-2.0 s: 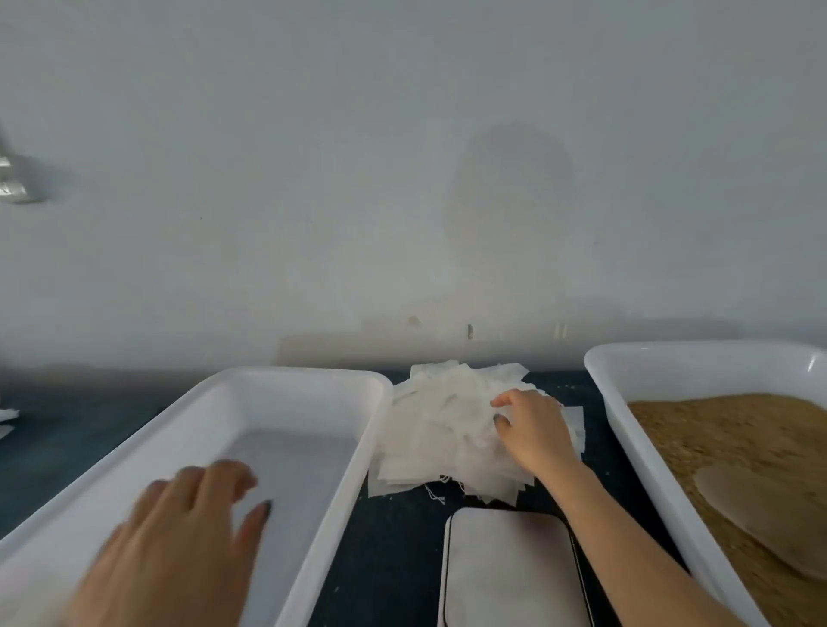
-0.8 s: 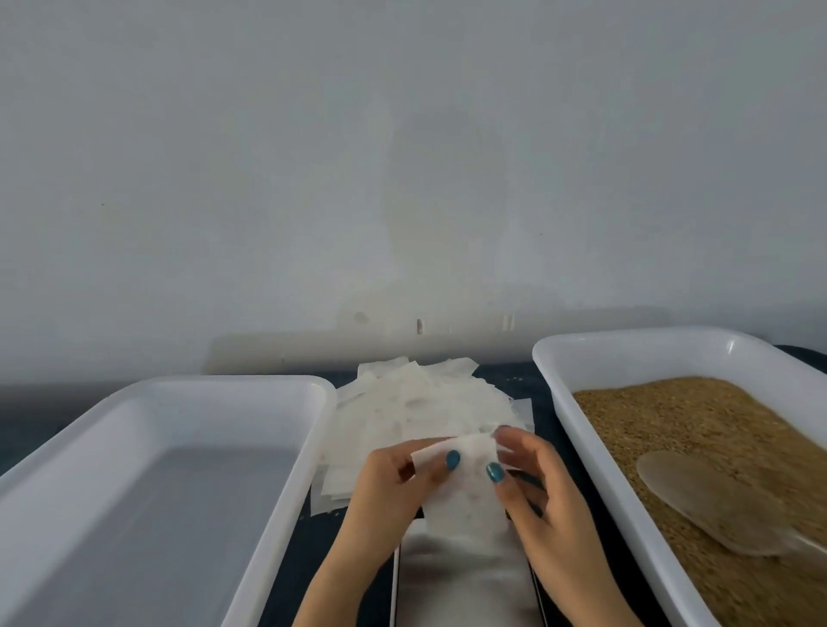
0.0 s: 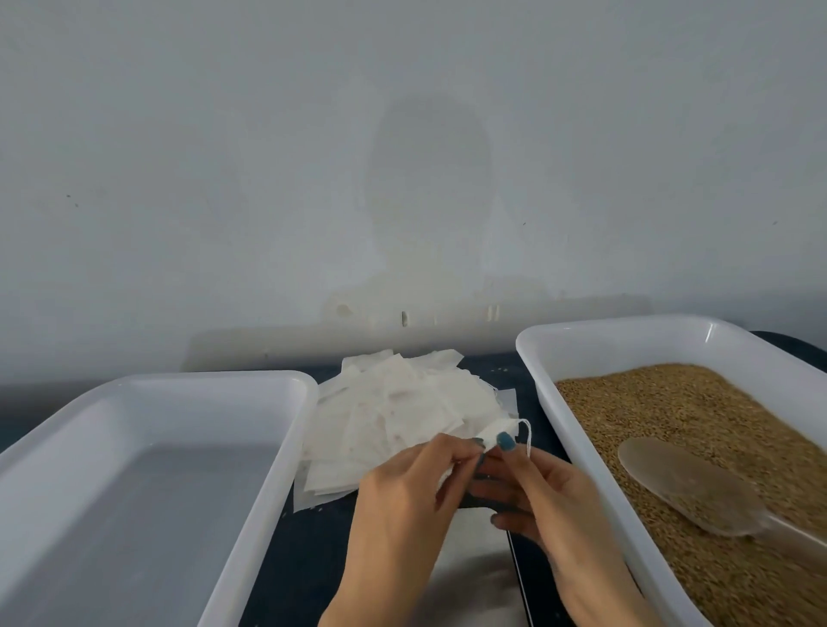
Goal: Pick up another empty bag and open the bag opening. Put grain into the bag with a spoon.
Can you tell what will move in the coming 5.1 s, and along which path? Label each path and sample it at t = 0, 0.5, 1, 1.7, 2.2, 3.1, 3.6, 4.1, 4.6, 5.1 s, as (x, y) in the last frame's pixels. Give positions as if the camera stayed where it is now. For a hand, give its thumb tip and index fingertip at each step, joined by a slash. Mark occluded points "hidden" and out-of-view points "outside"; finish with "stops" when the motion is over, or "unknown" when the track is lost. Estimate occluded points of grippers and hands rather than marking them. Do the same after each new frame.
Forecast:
white drawstring filter bag: (488, 442) (478, 455) (476, 480) (496, 510) (481, 500) (472, 495) (477, 485) hidden hidden hidden
left hand: (478, 459)/(478, 454) (489, 467)/(477, 452) (466, 472)/(463, 431) (529, 554)/(500, 491) (524, 536)/(485, 468) (518, 508)/(490, 465) (510, 502)/(483, 463) unknown
right hand: (499, 445)/(471, 451) (492, 453)/(479, 448) (490, 480)/(505, 500) (501, 484)/(534, 504) (474, 542)/(461, 491) unknown

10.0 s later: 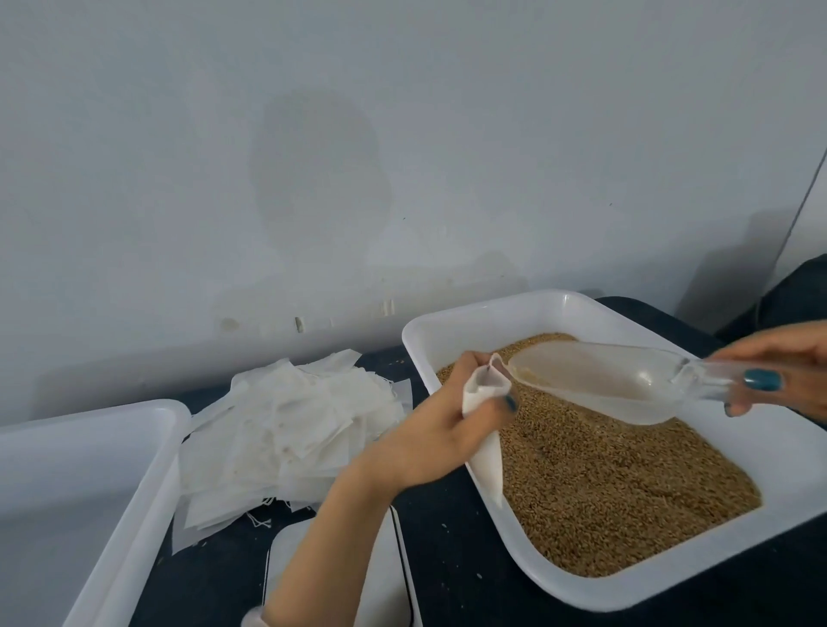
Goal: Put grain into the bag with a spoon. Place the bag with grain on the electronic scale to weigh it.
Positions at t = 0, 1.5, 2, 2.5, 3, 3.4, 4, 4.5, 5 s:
white drawstring filter bag: hidden (495, 446) (502, 455) (485, 437) (454, 384) (439, 437) (438, 439) (355, 433) (314, 514)
clear plastic scoop: hidden (644, 399) (610, 386) (597, 404) (576, 447) (468, 543) stops

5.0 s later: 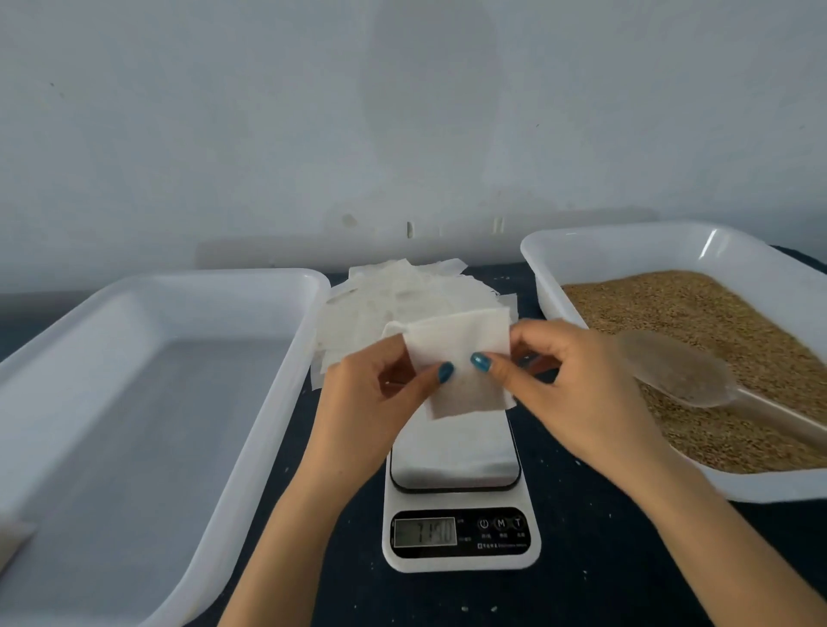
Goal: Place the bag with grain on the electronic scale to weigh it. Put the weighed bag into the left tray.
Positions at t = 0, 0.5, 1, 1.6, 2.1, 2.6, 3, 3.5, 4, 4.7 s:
white drawstring filter bag: (461, 362) (446, 408) (447, 421) (449, 417) (453, 410) (374, 427) outside outside outside (9, 542)
left hand: (445, 367)/(427, 386) (432, 412)/(429, 413) (428, 419)/(433, 418) (436, 417)/(439, 404) (449, 393)/(452, 393) (373, 387)/(374, 392) (23, 447)/(36, 453) outside (76, 455)/(74, 428) (381, 389)/(381, 367)
right hand: (483, 357)/(491, 367) (462, 410)/(465, 395) (466, 422)/(465, 411) (465, 422)/(465, 408) (466, 409)/(468, 408) (397, 429)/(388, 416) (93, 446)/(72, 439) (43, 576)/(45, 530) (434, 526)/(395, 495) (502, 479)/(522, 425)

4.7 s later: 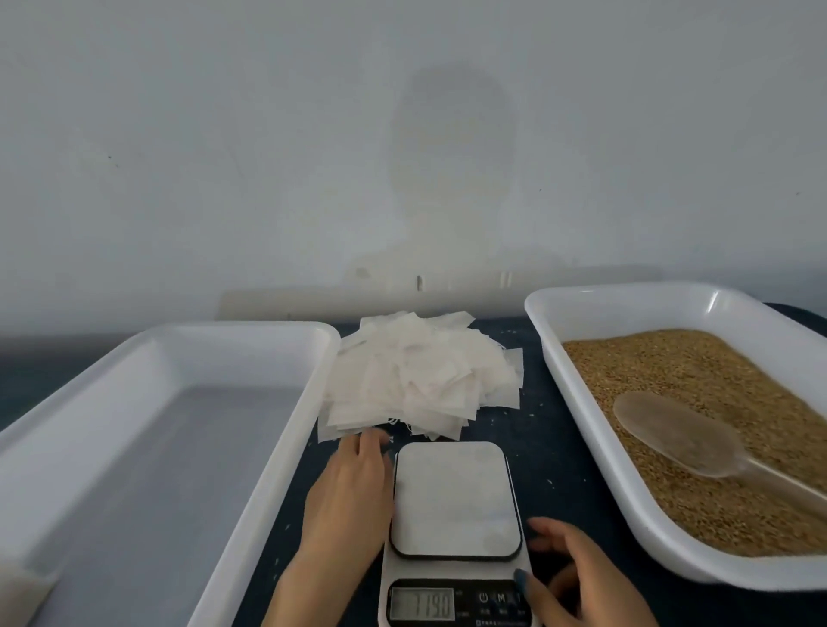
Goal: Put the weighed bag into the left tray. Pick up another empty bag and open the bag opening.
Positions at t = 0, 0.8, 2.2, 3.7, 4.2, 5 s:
white drawstring filter bag: hidden hidden hidden (477, 419) (465, 423) (459, 424)
left hand: (384, 446)/(386, 424) (428, 361)/(419, 385) (403, 336)/(410, 324) (511, 454)/(493, 363) (486, 449)/(468, 390) (475, 459)/(467, 398)
right hand: (504, 548)/(525, 489) (480, 437)/(467, 409) (465, 423)/(443, 410) (468, 404)/(474, 420) (479, 408)/(487, 402) (459, 415)/(465, 414)

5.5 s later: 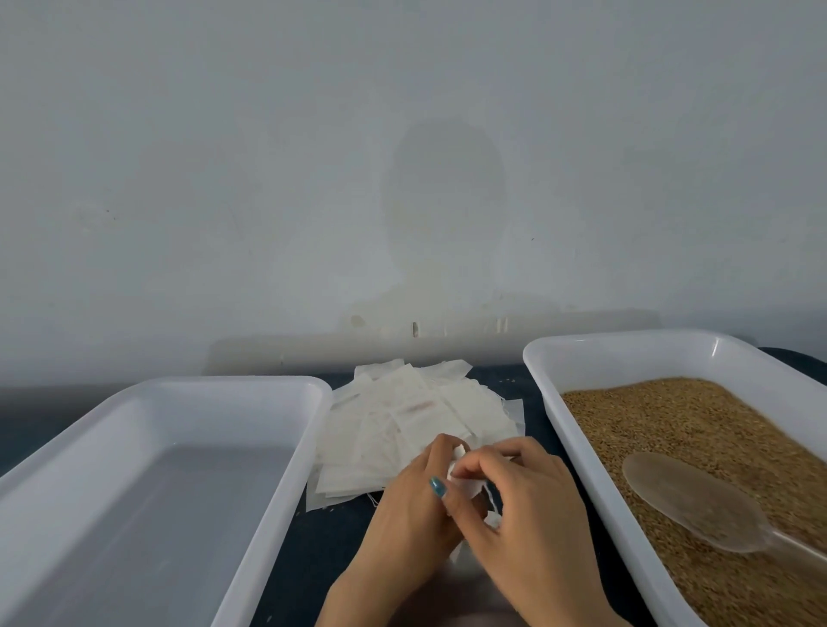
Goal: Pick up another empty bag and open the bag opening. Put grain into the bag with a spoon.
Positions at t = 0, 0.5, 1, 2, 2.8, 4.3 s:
white drawstring filter bag: (468, 498) (490, 495) (537, 502) (567, 509) (572, 512) (670, 497)
clear plastic scoop: (715, 511) (715, 511) (730, 516) (757, 515) (743, 525) outside
left hand: (483, 492)/(473, 464) (500, 519)/(490, 474) (550, 515)/(539, 463) (586, 517)/(568, 460) (589, 524)/(567, 477) (716, 531)/(690, 482)
right hand: (433, 491)/(452, 483) (763, 539)/(754, 488) (795, 554)/(798, 530) (812, 538)/(822, 538) (815, 546)/(804, 561) outside

